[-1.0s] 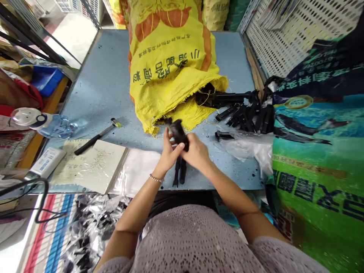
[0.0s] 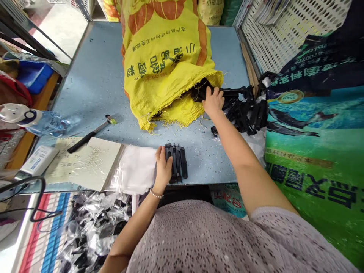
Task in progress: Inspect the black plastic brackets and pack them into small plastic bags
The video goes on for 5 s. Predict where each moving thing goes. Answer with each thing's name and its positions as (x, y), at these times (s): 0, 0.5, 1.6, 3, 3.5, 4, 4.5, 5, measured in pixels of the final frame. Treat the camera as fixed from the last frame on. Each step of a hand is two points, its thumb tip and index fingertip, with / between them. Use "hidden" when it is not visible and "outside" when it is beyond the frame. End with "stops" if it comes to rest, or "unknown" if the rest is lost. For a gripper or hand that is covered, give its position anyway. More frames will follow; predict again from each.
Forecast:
black plastic bracket: (173, 162) hidden (182, 160) (182, 160) (182, 160) (182, 160) (182, 160) (196, 143)
black plastic bracket: (202, 93) (165, 143) (171, 162) (191, 158) stops
black plastic bracket: hidden hidden (199, 98) (152, 161) (168, 160) (180, 154) stops
black plastic bracket: hidden hidden (220, 100) (220, 100) (216, 98) (159, 141) (154, 152) (170, 153)
left hand: (170, 155)/(164, 146) (157, 141)/(168, 130) (165, 157)/(161, 149) (160, 160)/(148, 147) (167, 161)/(159, 149) (169, 146)/(158, 129) (159, 146)/(156, 136) (168, 148)/(169, 146)
right hand: (201, 100)/(205, 92) (179, 149)/(175, 166) (202, 99)/(200, 99) (190, 124)/(190, 126) (221, 94)/(217, 94) (171, 139)/(170, 135) (163, 170)/(170, 167) (197, 151)/(194, 140)

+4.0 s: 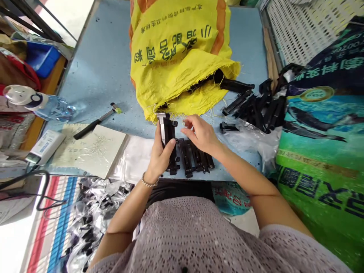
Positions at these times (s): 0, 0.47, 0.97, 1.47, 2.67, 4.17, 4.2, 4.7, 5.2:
black plastic bracket: (198, 158) (198, 158) (203, 139) (203, 146) stops
black plastic bracket: (173, 162) (173, 162) (173, 162) (173, 162) (173, 162) (185, 153) (185, 153) (155, 152) (151, 153)
black plastic bracket: (168, 134) (161, 146) (176, 148) (164, 160) (133, 180) hidden hidden hidden hidden
left hand: (176, 140)/(165, 121) (165, 139)/(162, 128) (173, 142)/(174, 139) unknown
right hand: (177, 133)/(177, 128) (167, 163)/(174, 162) (203, 147)/(200, 135) (173, 168)/(171, 157) (163, 173)/(158, 181) unknown

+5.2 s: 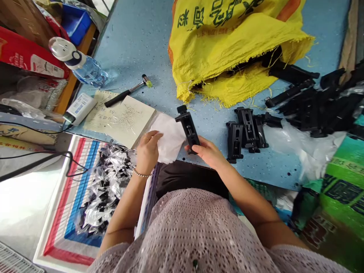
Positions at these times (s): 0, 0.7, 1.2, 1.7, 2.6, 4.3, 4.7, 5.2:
black plastic bracket: (248, 129) (248, 129) (248, 129) (248, 129) (248, 129) (248, 129) (233, 117) (227, 140)
black plastic bracket: (234, 141) (234, 141) (236, 143) (208, 137) (193, 146) hidden hidden hidden
black plastic bracket: (188, 129) (173, 137) (90, 200) hidden hidden hidden hidden hidden
small clear plastic bag: (167, 137) (170, 136) (94, 200) hidden hidden hidden hidden hidden
small clear plastic bag: hidden hidden hidden hidden hidden (170, 143) (173, 139) (184, 147)
left hand: (155, 140)/(162, 136) (178, 162)/(187, 147) (102, 197)/(95, 205) (132, 180)/(131, 180) (167, 140)/(165, 140) unknown
right hand: (193, 149)/(187, 144) (177, 161)/(175, 146) (241, 146)/(238, 137) (223, 132)/(220, 128) (198, 158)/(198, 148) (250, 122)/(239, 116) (233, 131)/(236, 123) (230, 156)/(216, 146)

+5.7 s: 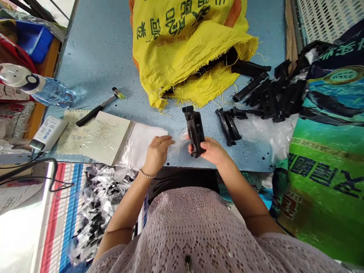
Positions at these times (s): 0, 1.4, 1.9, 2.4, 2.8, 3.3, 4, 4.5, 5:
black plastic bracket: (232, 125) (232, 125) (222, 131) (219, 141) (183, 141) (164, 144) (144, 152) (79, 193) hidden
black plastic bracket: (195, 132) (132, 182) hidden hidden hidden hidden hidden hidden hidden
small clear plastic bag: (175, 146) (136, 177) hidden hidden hidden hidden hidden hidden hidden
small clear plastic bag: hidden (146, 146) (146, 146) (146, 146) (147, 146) (147, 147) (145, 149) (89, 188) hidden
left hand: (168, 143)/(173, 143) (117, 200)/(118, 185) unknown
right hand: (200, 144)/(188, 139) (197, 147)/(192, 143) (233, 134)/(231, 126) (226, 145)/(223, 138) (187, 149)/(184, 147) (167, 154)/(164, 156) (162, 167)/(162, 155) (172, 156)/(174, 154) (176, 152)/(177, 151)

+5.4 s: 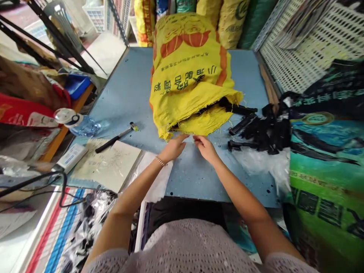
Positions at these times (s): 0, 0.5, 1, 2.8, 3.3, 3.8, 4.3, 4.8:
black plastic bracket: hidden hidden hidden (187, 166) (199, 172) (204, 175) stops
black plastic bracket: hidden hidden hidden (207, 130) (204, 127) (194, 159) (197, 160) (186, 173)
yellow woven sack: (191, 76) (193, 64) (193, 70) (195, 89) stops
right hand: (196, 141)/(192, 138) (201, 90)/(202, 89) unknown

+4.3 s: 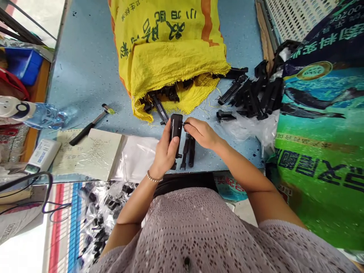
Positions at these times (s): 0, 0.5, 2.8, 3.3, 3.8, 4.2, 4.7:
black plastic bracket: (176, 138) (161, 156) (158, 128) (163, 135) (160, 135) (163, 138) (163, 146)
left hand: (177, 138)/(171, 119) (147, 107)/(179, 113) (160, 124)/(160, 121) (161, 120)/(169, 127) (157, 121)/(167, 128) (158, 122)/(169, 130) (163, 139)/(169, 139)
right hand: (183, 126)/(186, 132) (164, 182)/(178, 180) (169, 143)/(173, 157) (168, 151)/(179, 156) (168, 146)/(177, 158) (168, 155)/(176, 156) (169, 128)/(174, 131)

